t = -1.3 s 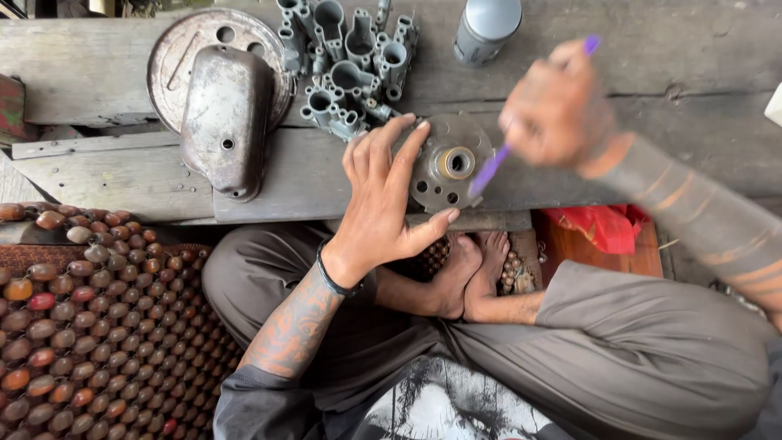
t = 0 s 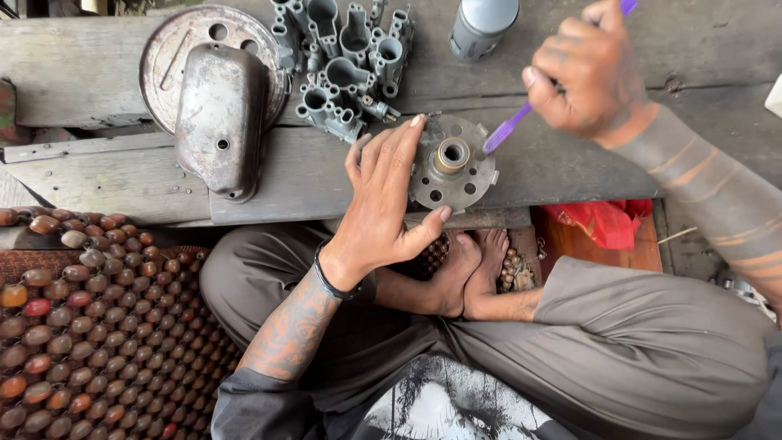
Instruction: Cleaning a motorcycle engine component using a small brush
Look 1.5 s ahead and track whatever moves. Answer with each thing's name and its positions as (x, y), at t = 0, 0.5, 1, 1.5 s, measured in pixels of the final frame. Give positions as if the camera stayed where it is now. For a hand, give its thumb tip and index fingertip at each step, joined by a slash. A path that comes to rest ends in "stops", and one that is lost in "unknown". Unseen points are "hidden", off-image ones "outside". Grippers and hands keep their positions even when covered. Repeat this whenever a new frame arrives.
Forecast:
purple toothbrush: (557, 78) (523, 121) (526, 115) (549, 81)
right hand: (530, 67)/(545, 83) (498, 115)/(511, 127) (502, 107)/(510, 120) (528, 65)/(539, 87)

